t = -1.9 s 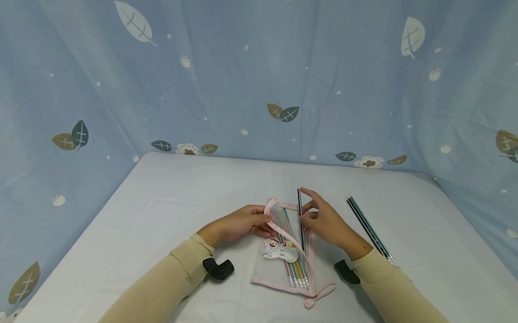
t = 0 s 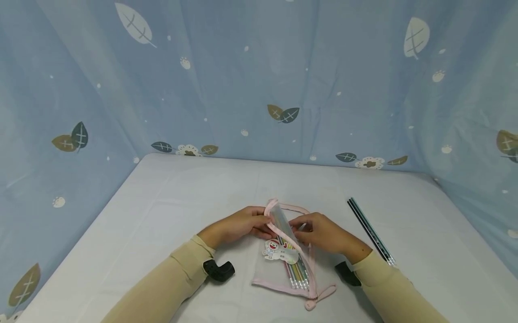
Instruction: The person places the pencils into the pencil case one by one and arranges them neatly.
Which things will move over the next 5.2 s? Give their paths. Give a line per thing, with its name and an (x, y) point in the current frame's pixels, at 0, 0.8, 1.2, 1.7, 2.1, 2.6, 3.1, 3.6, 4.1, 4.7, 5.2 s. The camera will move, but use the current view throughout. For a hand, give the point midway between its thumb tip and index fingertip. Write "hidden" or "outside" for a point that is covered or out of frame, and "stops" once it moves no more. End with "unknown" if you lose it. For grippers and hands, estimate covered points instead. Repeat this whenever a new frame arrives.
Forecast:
black striped pencil: (369, 233) (369, 233) (369, 233) (369, 233) (369, 233) (369, 235) (364, 236) (362, 237) (359, 232) (351, 228) (335, 220)
right hand: (289, 232) (322, 215) (334, 211) (343, 208) (347, 209) (350, 212) (349, 217) (349, 219) (345, 214) (343, 204) (333, 192)

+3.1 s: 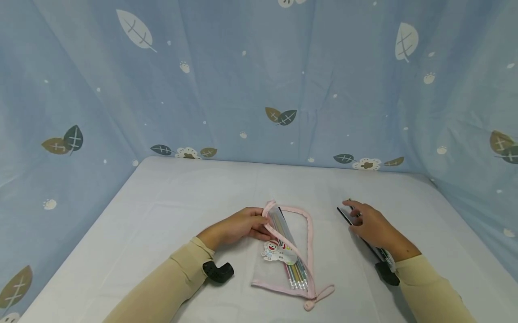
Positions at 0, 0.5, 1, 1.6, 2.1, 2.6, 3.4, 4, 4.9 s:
black striped pencil: (362, 236) (359, 236) (356, 232) (349, 227) (333, 220) (316, 215) (304, 225) (300, 230) (297, 238)
right hand: (346, 217) (347, 219) (343, 214) (340, 204) (330, 192) (315, 187) (299, 203) (293, 213) (288, 228)

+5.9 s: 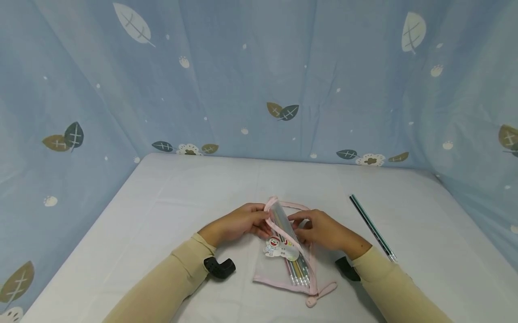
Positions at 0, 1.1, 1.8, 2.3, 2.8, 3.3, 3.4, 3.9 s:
right hand: (289, 228) (328, 204) (344, 202) (349, 204) (353, 207) stops

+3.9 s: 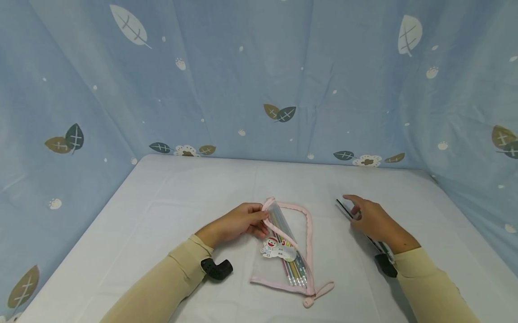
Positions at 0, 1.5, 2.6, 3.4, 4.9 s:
black striped pencil: (363, 229) (346, 216) (304, 222) (298, 239) (293, 244)
right hand: (348, 210) (342, 188) (296, 203) (288, 222) (284, 232)

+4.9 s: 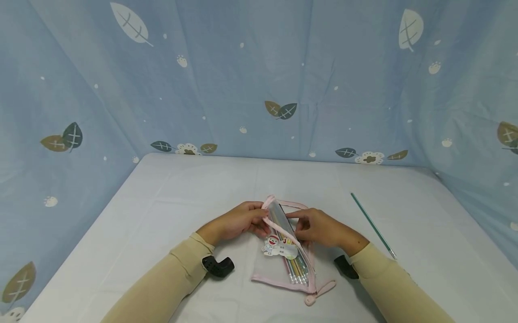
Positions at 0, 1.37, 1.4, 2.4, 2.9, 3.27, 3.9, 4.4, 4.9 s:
right hand: (287, 228) (288, 229) (288, 229) (291, 222) (316, 212) (331, 204) (348, 201) (357, 201) (361, 205)

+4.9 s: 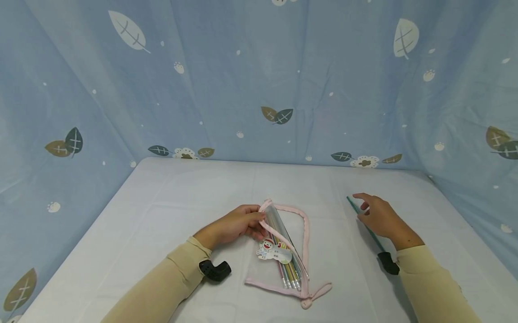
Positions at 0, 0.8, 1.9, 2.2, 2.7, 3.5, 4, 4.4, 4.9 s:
green striped pencil: (368, 229) (364, 229) (361, 224) (359, 221) (355, 218) (340, 216) (319, 209) (305, 214) (299, 221)
right hand: (356, 208) (355, 213) (350, 210) (348, 206) (346, 202) (333, 204) (314, 198) (303, 200) (296, 209)

